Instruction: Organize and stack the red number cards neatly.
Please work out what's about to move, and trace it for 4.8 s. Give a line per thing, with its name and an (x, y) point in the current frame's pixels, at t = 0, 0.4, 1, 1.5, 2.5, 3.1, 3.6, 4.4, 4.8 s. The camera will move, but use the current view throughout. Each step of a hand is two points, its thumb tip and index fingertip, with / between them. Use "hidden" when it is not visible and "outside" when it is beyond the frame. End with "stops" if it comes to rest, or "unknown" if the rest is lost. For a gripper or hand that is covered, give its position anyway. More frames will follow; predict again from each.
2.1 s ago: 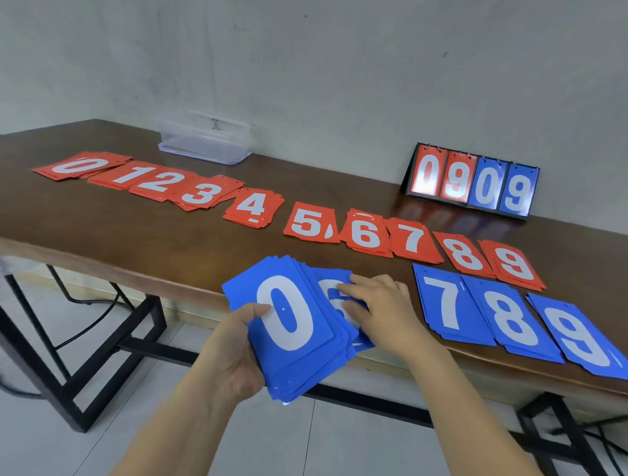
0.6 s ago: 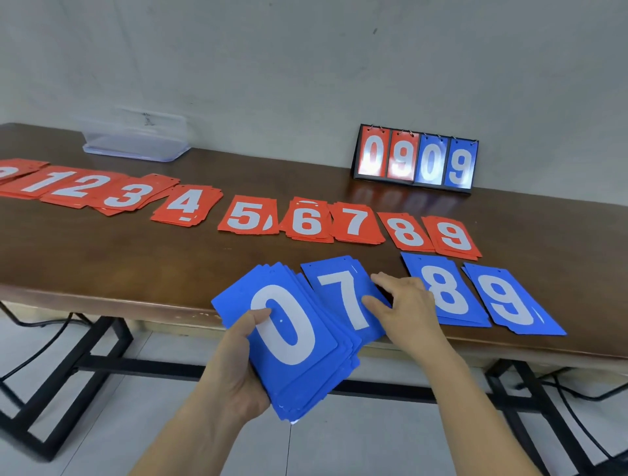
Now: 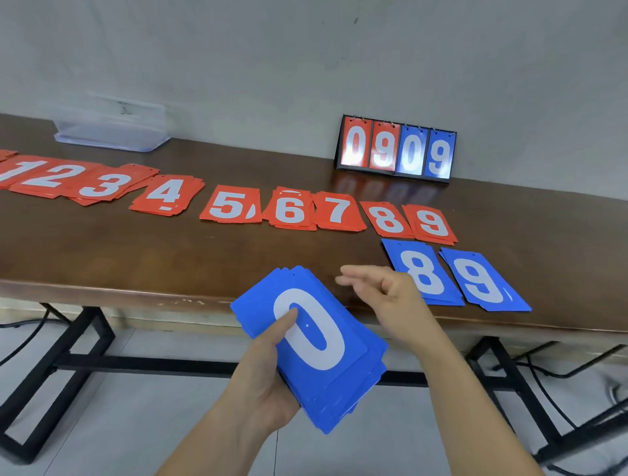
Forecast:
stack of blue number cards: (312, 342) (337, 300) (297, 339) (336, 335) (373, 340) (357, 308) (286, 216) (270, 200) (271, 209)
blue number 8 cards: (423, 272) (402, 272) (350, 293) hidden hidden hidden hidden hidden hidden
blue number 9 cards: (483, 280) (483, 280) (483, 280) (483, 280) (400, 290) hidden hidden hidden hidden
left hand: (306, 306)/(316, 306) (330, 267)/(336, 268) (297, 300)/(313, 300) (332, 299)/(345, 303) (370, 298)/(385, 305) (357, 277)/(351, 272) (307, 225)/(272, 195) (280, 173)/(249, 142) (263, 167)/(270, 183)
right hand: (355, 281)/(336, 265) (413, 278)/(405, 265) (356, 295)/(354, 272) (368, 293)/(347, 281) (407, 301)/(411, 275) (353, 292)/(345, 278) (286, 222)/(297, 204) (287, 203)/(287, 193) (287, 167)/(285, 185)

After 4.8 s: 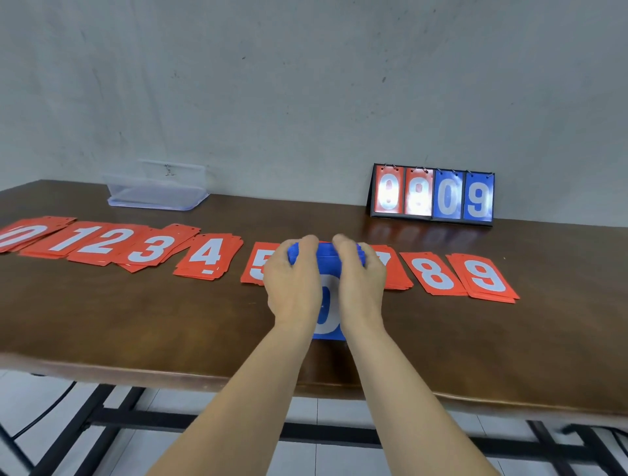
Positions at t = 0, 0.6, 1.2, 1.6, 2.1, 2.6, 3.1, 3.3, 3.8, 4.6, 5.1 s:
stack of blue number cards: (327, 291) (319, 285) (316, 289) (322, 287) (307, 258) (250, 195) (247, 216) stops
red card stack with 0 on top: (27, 233) (27, 233) (27, 233) (27, 233) (27, 233) (27, 233) (27, 233) (27, 233) (27, 233) outside outside
left hand: (311, 237)/(319, 253) (295, 249)/(307, 283) (304, 269)/(299, 265) (306, 287)/(307, 276) unknown
right hand: (336, 236)/(335, 256) (322, 251)/(319, 266) (343, 239)/(334, 253) (325, 289)/(329, 271) (317, 264)/(308, 246) (260, 197)/(257, 194) (260, 216)/(260, 211) (259, 212)/(257, 209) (115, 213)/(118, 214) outside/(9, 228) outside

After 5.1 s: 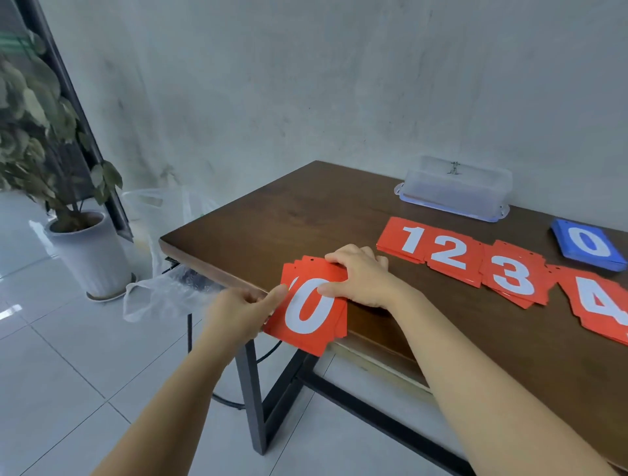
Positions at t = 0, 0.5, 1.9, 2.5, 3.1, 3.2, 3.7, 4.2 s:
red card stack with 0 on top: (308, 305) (329, 341) (332, 349) (361, 343) (382, 345) (387, 353) (389, 371) (437, 404)
red number 1 cards: (408, 239) (404, 240) (375, 336) hidden hidden hidden hidden hidden
red number 2 cards: (452, 254) (452, 254) (452, 254) (450, 256) (423, 278) (419, 291) (421, 329) (454, 377)
left hand: (287, 284)/(275, 312) (333, 321)/(322, 318) (335, 329)/(323, 335) (360, 325)/(350, 327) (378, 328)/(357, 334) (383, 335)/(360, 340) (386, 351)/(366, 356) (435, 385)/(421, 384)
right hand: (316, 283)/(323, 253) (399, 247)/(405, 231) (351, 333)/(350, 275) (449, 250)/(461, 228) (423, 280)/(430, 245) (419, 299)/(423, 255) (434, 331)/(436, 277) (450, 345)/(437, 290)

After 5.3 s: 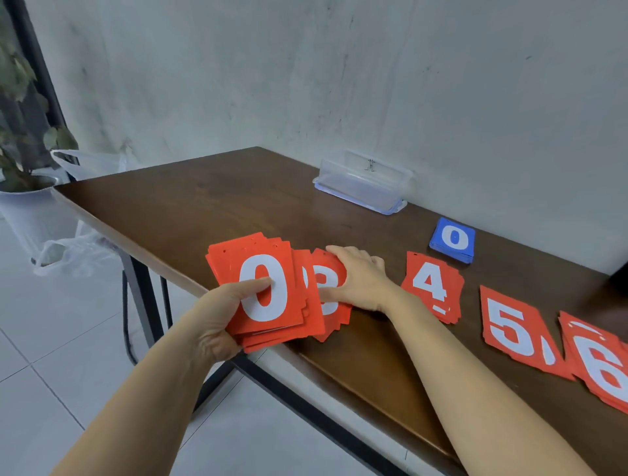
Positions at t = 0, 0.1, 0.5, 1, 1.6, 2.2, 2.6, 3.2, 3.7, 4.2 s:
red card stack with 0 on top: (265, 291) (253, 300) (219, 335) (241, 350) (328, 296) (336, 308) (292, 363) (305, 373) (429, 343) (431, 353)
red number 3 cards: (327, 292) (314, 305) (300, 327) (297, 342) hidden hidden hidden hidden hidden hidden
red number 4 cards: (434, 286) (434, 286) (434, 286) (434, 286) (429, 287) (394, 347) (367, 338) hidden hidden hidden
red number 5 cards: (518, 330) (518, 330) (518, 330) (518, 330) (518, 330) (518, 330) (518, 330) (518, 330) (508, 325) (450, 375)
left hand: (278, 285)/(267, 287) (266, 295)/(257, 295) (232, 328)/(228, 326) (245, 350)/(251, 338) (339, 294)/(329, 288) (351, 305)/(334, 300) (308, 362)/(296, 353) (330, 383)/(323, 367) (447, 348)/(435, 337) (452, 351)/(424, 341)
right hand: (311, 289)/(325, 247) (297, 307)/(310, 257) (293, 327)/(318, 273) (276, 343)/(272, 290) (429, 278)/(451, 263) (380, 313)/(375, 279) (391, 332)/(382, 302) (362, 342)/(346, 312) (528, 327)/(545, 311) (470, 363)/(448, 338)

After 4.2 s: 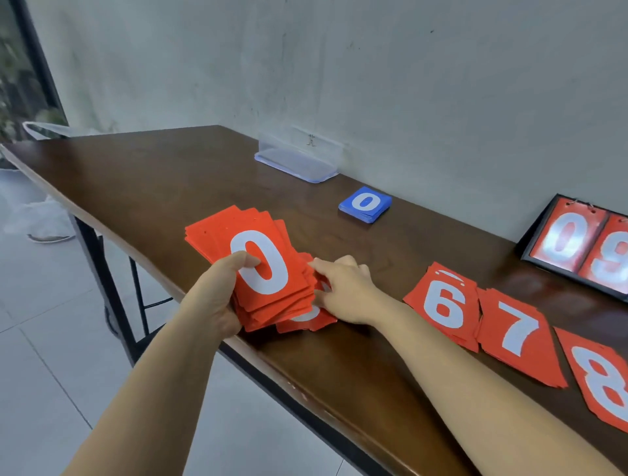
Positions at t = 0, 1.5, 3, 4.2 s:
red card stack with 0 on top: (256, 267) (314, 312) (358, 322) (295, 408)
red number 6 cards: (446, 304) (422, 306) hidden hidden
red number 7 cards: (518, 334) (518, 334) (491, 318) (354, 355)
left hand: (267, 263)/(259, 261) (328, 309)/(315, 301) (366, 309)/(355, 309) (300, 395)/(297, 381)
right hand: (305, 285)/(301, 269) (431, 300)/(429, 295) (491, 317)/(503, 298) (352, 388)/(352, 327)

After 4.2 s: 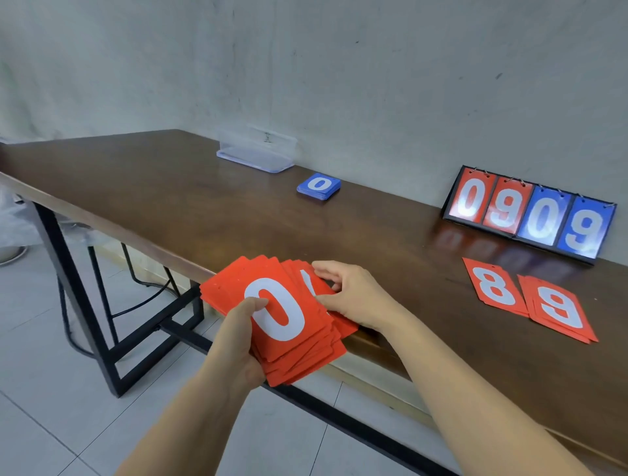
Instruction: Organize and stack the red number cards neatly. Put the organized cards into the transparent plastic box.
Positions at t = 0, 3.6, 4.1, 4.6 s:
red card stack with 0 on top: (275, 315) hidden (272, 305) (240, 302)
red number 9 cards: (558, 308) (432, 284) (309, 264) (271, 262)
right hand: (316, 300)/(313, 262) (433, 284)/(427, 269) (341, 276)/(323, 262) (295, 273)/(279, 253)

